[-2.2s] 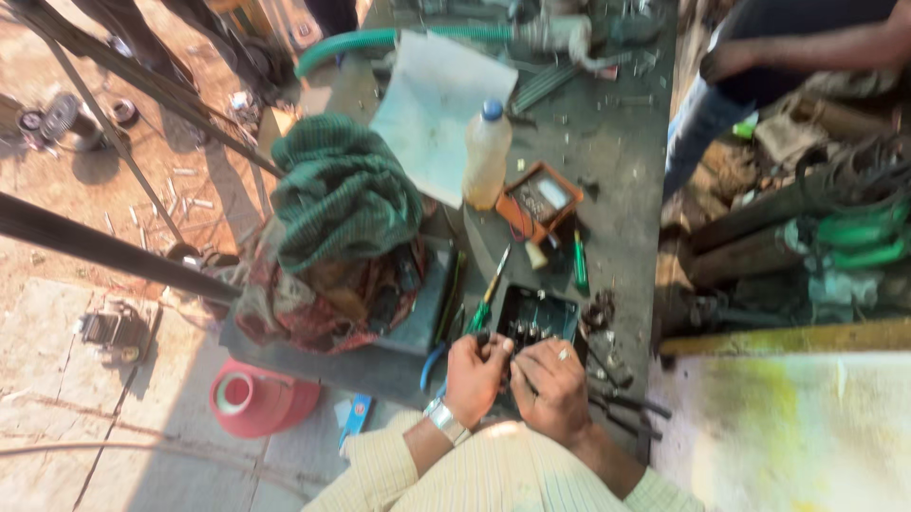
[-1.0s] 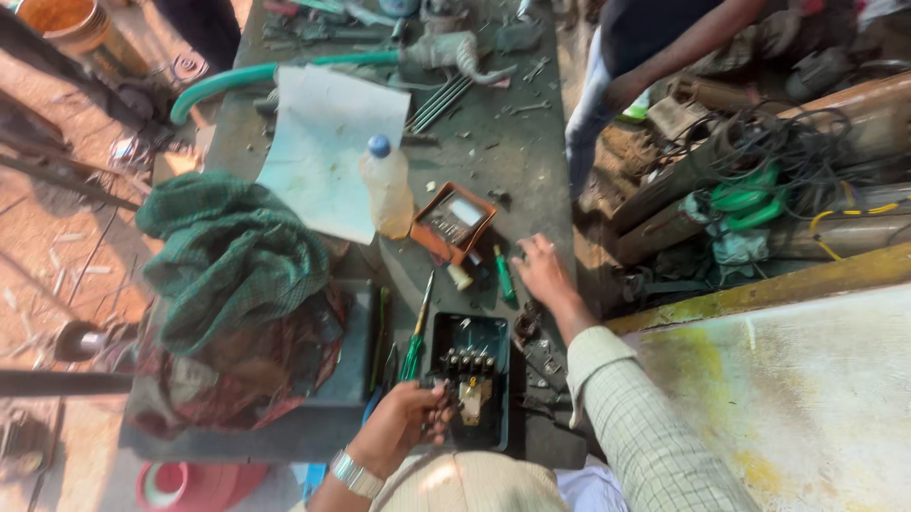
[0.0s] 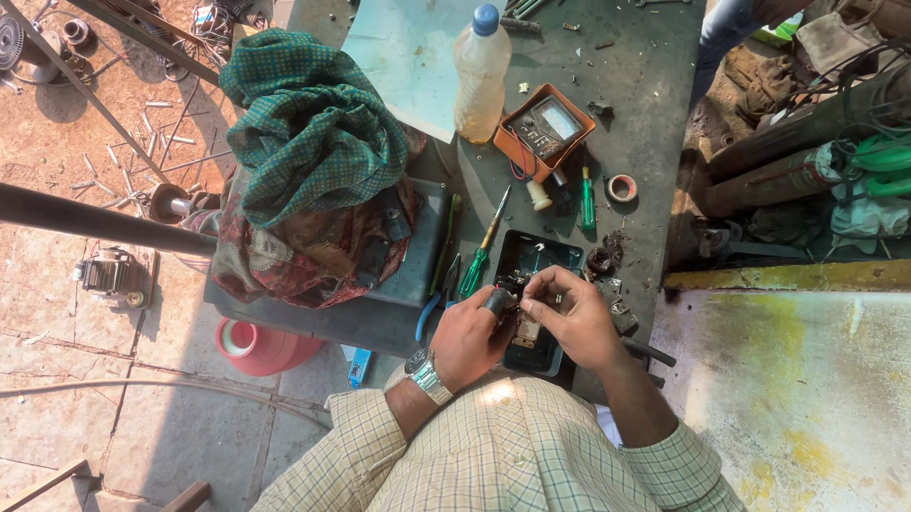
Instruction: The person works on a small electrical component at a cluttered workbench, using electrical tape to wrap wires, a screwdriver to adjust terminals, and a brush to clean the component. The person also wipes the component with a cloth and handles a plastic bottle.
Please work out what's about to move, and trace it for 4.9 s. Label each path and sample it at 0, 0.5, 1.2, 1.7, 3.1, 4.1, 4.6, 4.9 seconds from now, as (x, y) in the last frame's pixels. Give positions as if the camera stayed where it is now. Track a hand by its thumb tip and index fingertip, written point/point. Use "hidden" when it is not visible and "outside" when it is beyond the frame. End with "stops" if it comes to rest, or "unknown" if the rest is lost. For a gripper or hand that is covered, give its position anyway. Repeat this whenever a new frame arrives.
black contactor block with metal terminals: (512, 292) (509, 295) (514, 320) (514, 319) hidden hidden (506, 324) (505, 324)
right hand: (526, 303)/(529, 293) (521, 300)/(524, 290) (522, 315)/(537, 314) (537, 312)/(554, 312) (450, 142)/(460, 137) (514, 246)/(516, 241) (535, 294)/(532, 285) (537, 318)/(536, 298)

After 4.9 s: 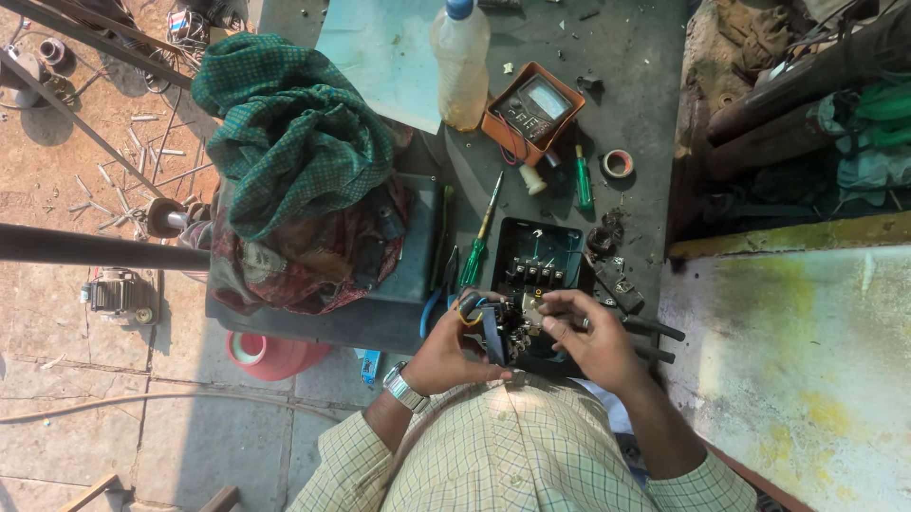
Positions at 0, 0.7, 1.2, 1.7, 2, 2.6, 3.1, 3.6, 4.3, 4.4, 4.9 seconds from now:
black contactor block with metal terminals: (515, 333) (521, 307) (527, 303) (529, 300) (515, 292) (532, 287) (435, 324) (444, 205) (460, 177) (462, 173) (452, 180)
dark contact carrier with metal clips: (619, 289) (619, 289) (619, 289) (619, 289) (619, 289) (619, 289) (606, 274) (597, 265) (606, 260) (610, 258) (593, 264)
left hand: (508, 380)/(505, 304) (447, 325)/(449, 292) (501, 342)/(497, 326) (490, 334)/(481, 323) (493, 322)/(484, 319) (484, 320)/(469, 293) (375, 298)/(439, 281) (451, 200)/(439, 188) (456, 174)/(442, 162) (448, 177)/(443, 160) (406, 155)/(400, 114)
right hand: (548, 322)/(544, 299) (549, 323)/(532, 288) (548, 307)/(532, 282) (546, 309)/(542, 279) (534, 306)/(534, 278) (546, 299)/(536, 277) (571, 289)/(571, 302) (587, 279)/(604, 248) (595, 274)/(616, 249) (595, 270)/(617, 241) (443, 243)/(444, 226)

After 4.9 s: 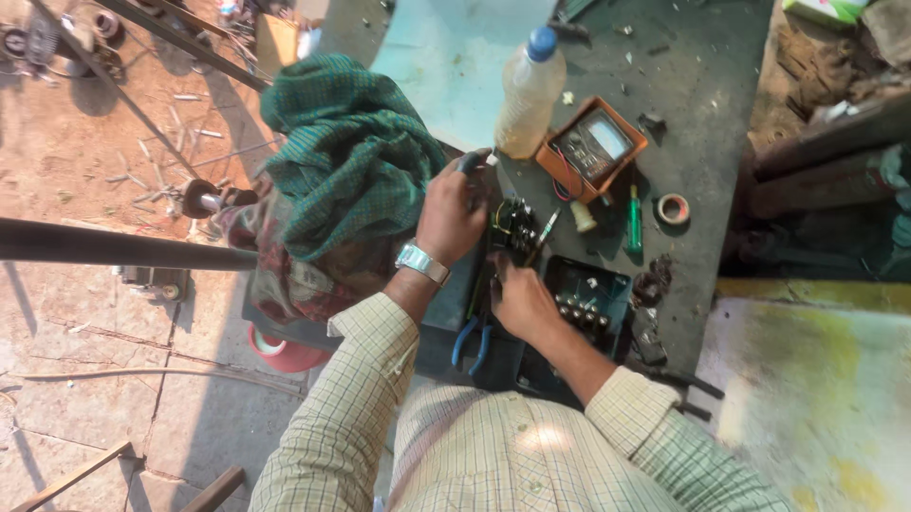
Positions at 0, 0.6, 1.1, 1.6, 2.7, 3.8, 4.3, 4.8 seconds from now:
plastic bottle with blue cap: (530, 97) (583, 110) (515, 243) (418, 262) (421, 234) (551, 114) (557, 125) (557, 125)
green toothbrush: hidden hidden (606, 334) (635, 369) (648, 392) (740, 392) (852, 413) (868, 436)
left hand: (486, 194)/(488, 154) (608, 139)/(573, 86) (540, 271)/(520, 191) (483, 293)/(527, 248) (496, 294)/(563, 254) (573, 129)/(553, 61) (553, 131)/(517, 59) (666, 341)/(662, 334)
right hand: (502, 282)/(504, 263) (515, 257)/(522, 241) (608, 346)/(606, 308) (625, 377)/(617, 335) (616, 392)/(608, 347) (698, 404)/(704, 365) (785, 433)/(799, 401) (796, 450)/(806, 421)

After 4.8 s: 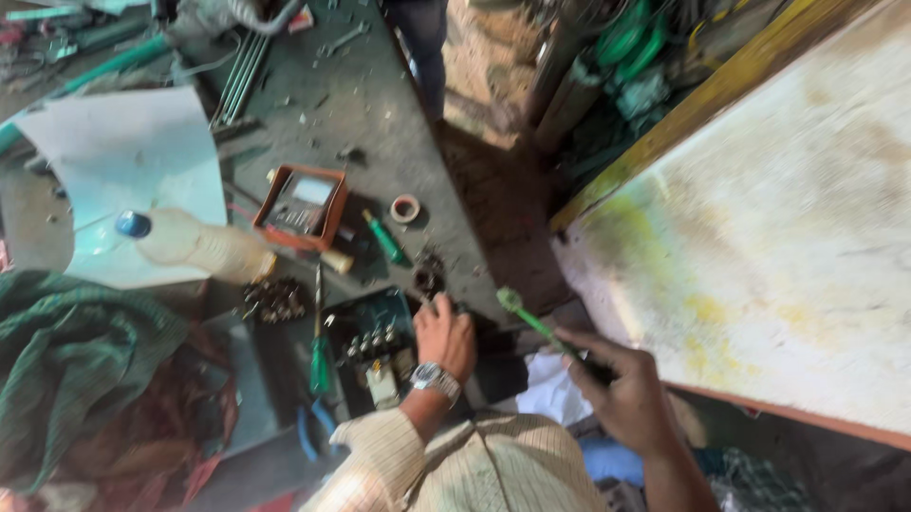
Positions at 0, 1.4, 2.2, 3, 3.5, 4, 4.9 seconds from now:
green toothbrush: (548, 331) (548, 353) (545, 376) (610, 379) (612, 380) (612, 365) (425, 396)
black plastic cover: hidden (474, 390) (469, 409) (517, 392) (514, 381) (497, 398) (389, 374)
left hand: (467, 328)/(462, 324) (446, 425)/(451, 406) (441, 445)/(444, 432) (485, 413)/(480, 403) (501, 453)/(485, 441) (437, 372)/(487, 352) (318, 340)/(408, 336)
right hand: (566, 361)/(560, 331) (499, 395)/(510, 380) (491, 408)/(502, 398) (532, 401)/(548, 398) (534, 394)/(549, 390) (539, 398)/(548, 387) (446, 449)/(441, 418)

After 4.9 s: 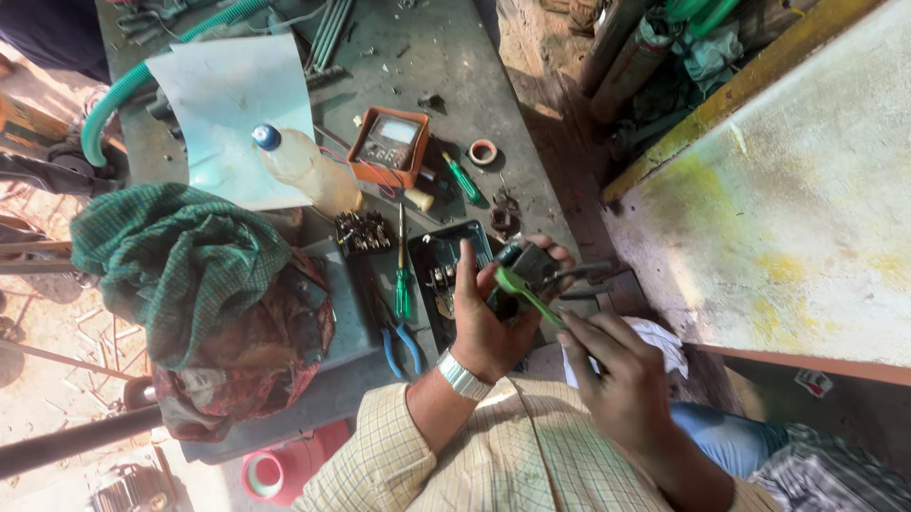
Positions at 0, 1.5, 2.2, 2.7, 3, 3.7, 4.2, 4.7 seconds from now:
green toothbrush: (544, 309) (583, 324) (546, 329) (540, 317) (516, 335) (549, 313) (575, 294) (601, 268)
black plastic cover: (521, 277) (527, 306) (514, 301) (510, 290) (500, 279) (499, 284) (496, 292) (538, 321)
left hand: (456, 242)/(541, 243) (508, 285)/(547, 266) (467, 260)/(534, 264) (458, 256)/(523, 256) (471, 254)/(502, 245) (473, 262)/(504, 244) (445, 260)/(507, 253) (504, 320)/(530, 261)
right hand: (563, 358)/(561, 328) (609, 362)/(606, 334) (584, 364)/(576, 335) (563, 357)/(559, 329) (557, 378)/(547, 348) (574, 348)/(568, 317) (588, 329)/(586, 302) (567, 318)/(569, 320)

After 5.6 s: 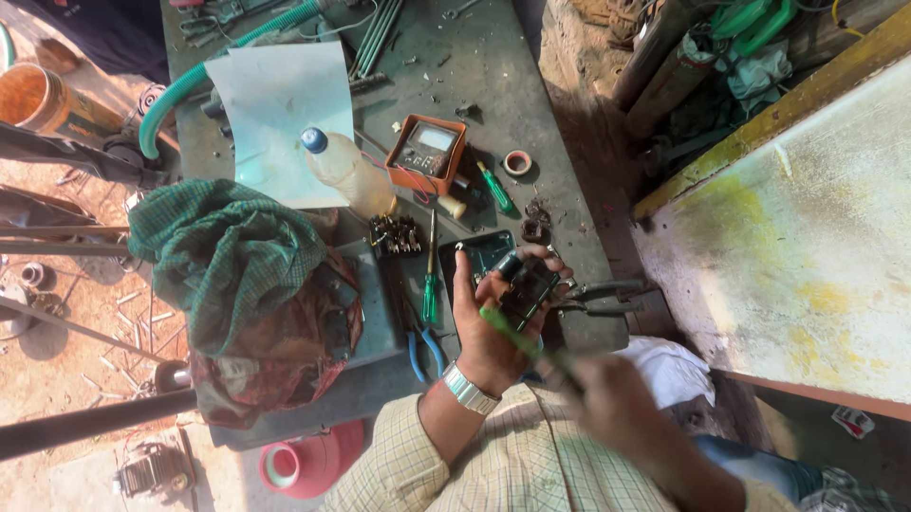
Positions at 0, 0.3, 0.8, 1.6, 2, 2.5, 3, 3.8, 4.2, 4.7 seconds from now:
green toothbrush: (527, 346) (529, 343) (566, 317) (535, 341) (533, 338) (570, 246) (632, 250) (601, 259) (522, 306) (470, 341)
black plastic cover: (524, 292) (524, 297) (509, 295) (501, 283) (505, 280) (517, 285) (632, 268) (566, 290) stops
dark contact carrier with metal clips: hidden hidden hidden (559, 264) (559, 264) (571, 266) (581, 268) (561, 267) (473, 309) (445, 306)
left hand: (453, 256)/(536, 257) (450, 253)/(537, 255) (453, 248)/(532, 254) (436, 251)/(514, 254) (439, 251)/(517, 250) (473, 252)/(521, 247) (594, 293)/(586, 289) (503, 259)/(558, 241) (453, 290)/(486, 258) (406, 282)/(466, 281)
right hand: (555, 350)/(574, 367) (559, 346)/(566, 354) (581, 346)/(594, 353) (554, 366)/(567, 384) (553, 355)/(558, 375) (569, 271)/(586, 262) (616, 282)/(626, 271) (615, 289)/(598, 295) (542, 343)/(525, 318) (501, 356)/(505, 356)

